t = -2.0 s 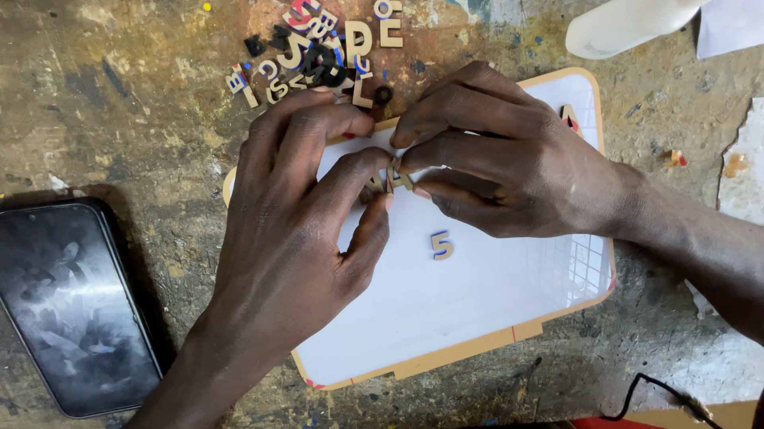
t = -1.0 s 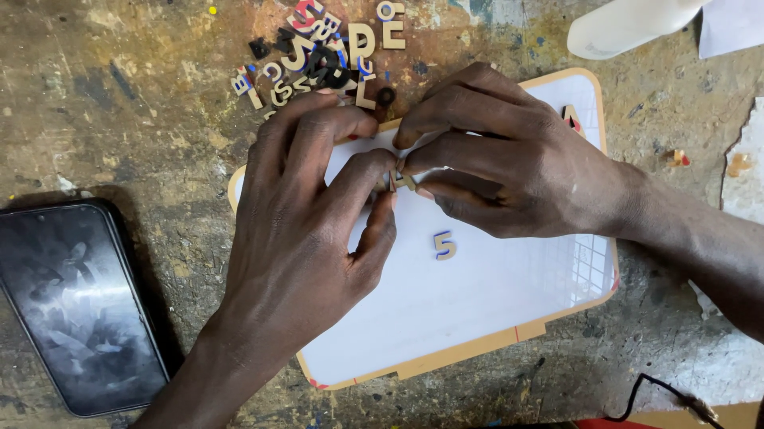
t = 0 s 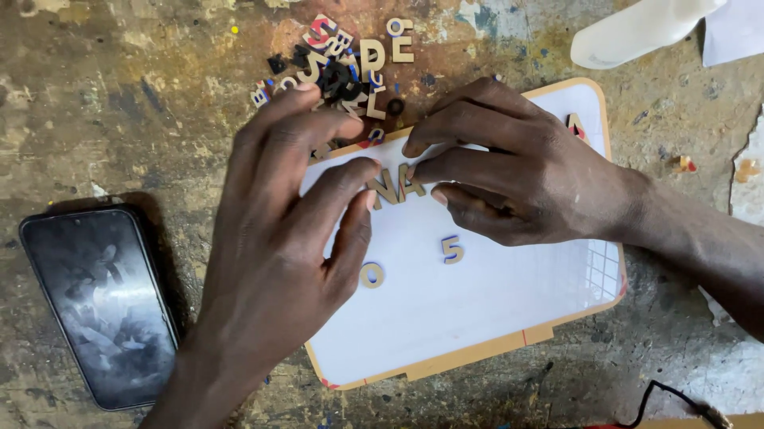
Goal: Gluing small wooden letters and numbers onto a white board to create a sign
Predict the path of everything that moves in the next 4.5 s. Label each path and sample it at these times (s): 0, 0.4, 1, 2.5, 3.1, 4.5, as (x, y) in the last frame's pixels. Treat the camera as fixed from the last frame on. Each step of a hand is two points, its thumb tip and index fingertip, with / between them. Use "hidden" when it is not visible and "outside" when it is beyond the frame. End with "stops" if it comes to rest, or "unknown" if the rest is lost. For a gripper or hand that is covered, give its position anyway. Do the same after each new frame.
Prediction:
left hand: (365, 185)/(368, 168) (381, 198)/(378, 165) (418, 252)/(399, 199) (455, 321)/(464, 297) (462, 309)/(478, 288) (468, 292)/(472, 300)
right hand: (436, 189)/(421, 179) (434, 192)/(415, 170) (478, 217)/(471, 143) (563, 169)/(567, 153) (529, 312)/(518, 294) (506, 297)/(515, 289)

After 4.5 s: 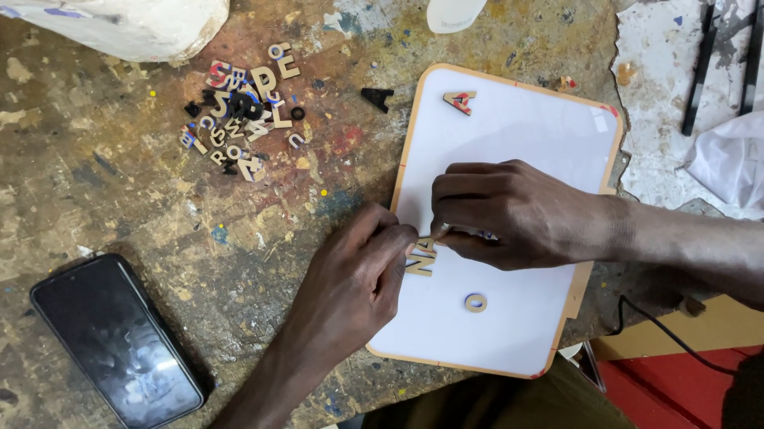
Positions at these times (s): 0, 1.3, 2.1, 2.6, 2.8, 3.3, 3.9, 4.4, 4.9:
wooden letter L: (278, 119) (278, 119) (278, 119) (278, 119) (278, 119) (278, 119) (277, 153) (277, 190) (281, 174)
thin metal hand tool: (477, 232) (484, 137) (485, 124) (517, 104) (509, 137) (364, 145) (339, 143) (314, 141) (326, 135)
left hand: (404, 245)/(409, 251) (372, 225)/(374, 195) (338, 167)/(357, 147) (311, 171)/(326, 151) (222, 181)/(229, 156) (208, 176)/(212, 160) (230, 184)/(237, 166) (233, 200)/(252, 177) (269, 203)/(248, 156)
right hand: (436, 240)/(447, 233) (462, 178)/(450, 166) (460, 150)/(450, 144) (486, 130)/(479, 121) (474, 159)/(467, 154) (334, 152)/(327, 149) (273, 96)/(298, 101) (297, 187)/(287, 178) (296, 186)/(284, 161)

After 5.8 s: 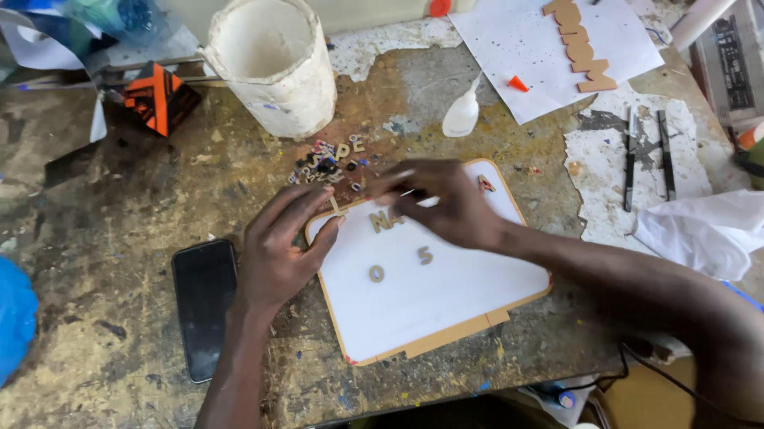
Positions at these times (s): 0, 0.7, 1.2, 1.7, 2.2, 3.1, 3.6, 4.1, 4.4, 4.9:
wooden letter L: (335, 207) (313, 219) (307, 234) stops
white plastic glue bottle: (461, 114) (442, 110) (412, 190) (405, 207) stops
thin metal hand tool: (400, 176) (415, 169) (425, 164) (424, 184) (420, 186) (423, 187) stops
left hand: (339, 219)/(334, 189) (313, 233)/(313, 204) (304, 246)/(309, 222) (304, 244)/(307, 226) stops
right hand: (389, 198)/(381, 182) (440, 132)/(435, 99) (407, 208)/(405, 184) (399, 224)/(399, 195) (396, 226)/(395, 197) (397, 227)/(397, 199) (398, 230)/(398, 201) stops

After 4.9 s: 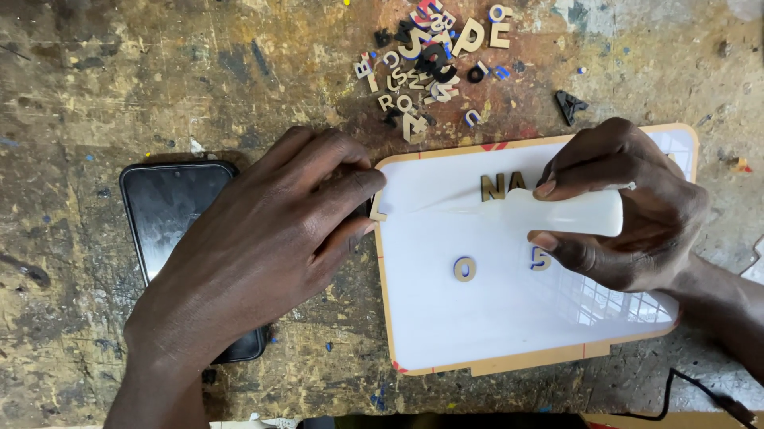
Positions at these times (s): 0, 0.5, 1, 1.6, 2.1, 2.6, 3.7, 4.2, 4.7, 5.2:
wooden letter L: (376, 210) (378, 209) (381, 203) (386, 203) (388, 202) (390, 203) (391, 207) (397, 208) stops
white plastic glue bottle: (563, 213) (568, 210) (594, 171) (632, 44) (622, 37) (628, 36) (650, 32) stops
thin metal hand tool: (621, 186) (624, 182) (649, 132) (731, 10) hidden hidden hidden hidden (471, 210) (467, 207)
left hand: (378, 221)/(379, 194) (375, 222)/(376, 193) (375, 223)/(385, 180) (378, 226)/(383, 180) (378, 224)/(384, 177) (381, 224)/(385, 181) (389, 226)/(388, 190) (393, 226)/(385, 187) (384, 205)/(380, 197) (384, 200)/(382, 196)
right hand: (534, 235)/(553, 189) (539, 231)/(556, 188) (575, 201)/(577, 156) (615, 75)/outside (676, 37)/(713, 2) (611, 60)/outside (459, 225)/(454, 207) (418, 219)/(413, 212) (416, 220)/(426, 217) (411, 219)/(417, 217)

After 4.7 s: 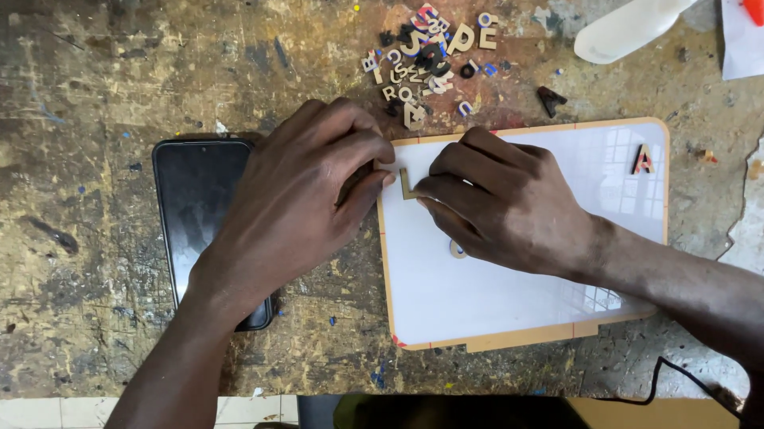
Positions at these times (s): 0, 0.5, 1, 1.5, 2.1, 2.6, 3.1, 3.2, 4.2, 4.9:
thin metal hand tool: (468, 182) (465, 179) hidden hidden (461, 172) (460, 171) (461, 172) (461, 172) hidden (473, 145)
left hand: (391, 175)/(387, 168) (391, 173)/(388, 169) (390, 167)/(383, 160) (384, 161)/(381, 160) (396, 169)/(392, 167) (398, 171)/(394, 169) stops
right hand: (419, 192)/(428, 191) (414, 191)/(420, 191) (414, 192)/(416, 190) (415, 195)/(416, 193) (414, 195)/(417, 193) (415, 194)/(418, 194) (415, 196)/(420, 192) (414, 195)/(420, 193) (424, 187)/(415, 184) (446, 165)/(428, 158)

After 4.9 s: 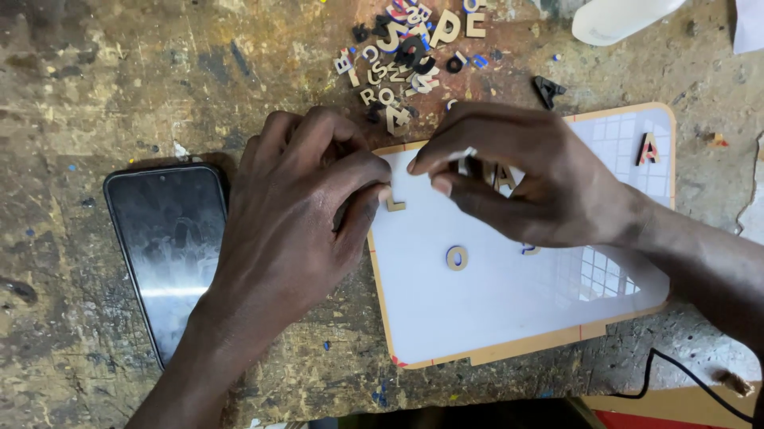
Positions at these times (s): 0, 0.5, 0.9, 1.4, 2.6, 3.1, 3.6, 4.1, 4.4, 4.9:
right hand: (435, 177)/(414, 170) (424, 203)/(417, 205) (432, 208)/(408, 204) (426, 211)/(410, 207) (431, 214)/(408, 208) (434, 210)/(406, 206) (434, 209)/(403, 209) (432, 207)/(403, 208) (433, 206)/(401, 209) (444, 189)/(406, 201)

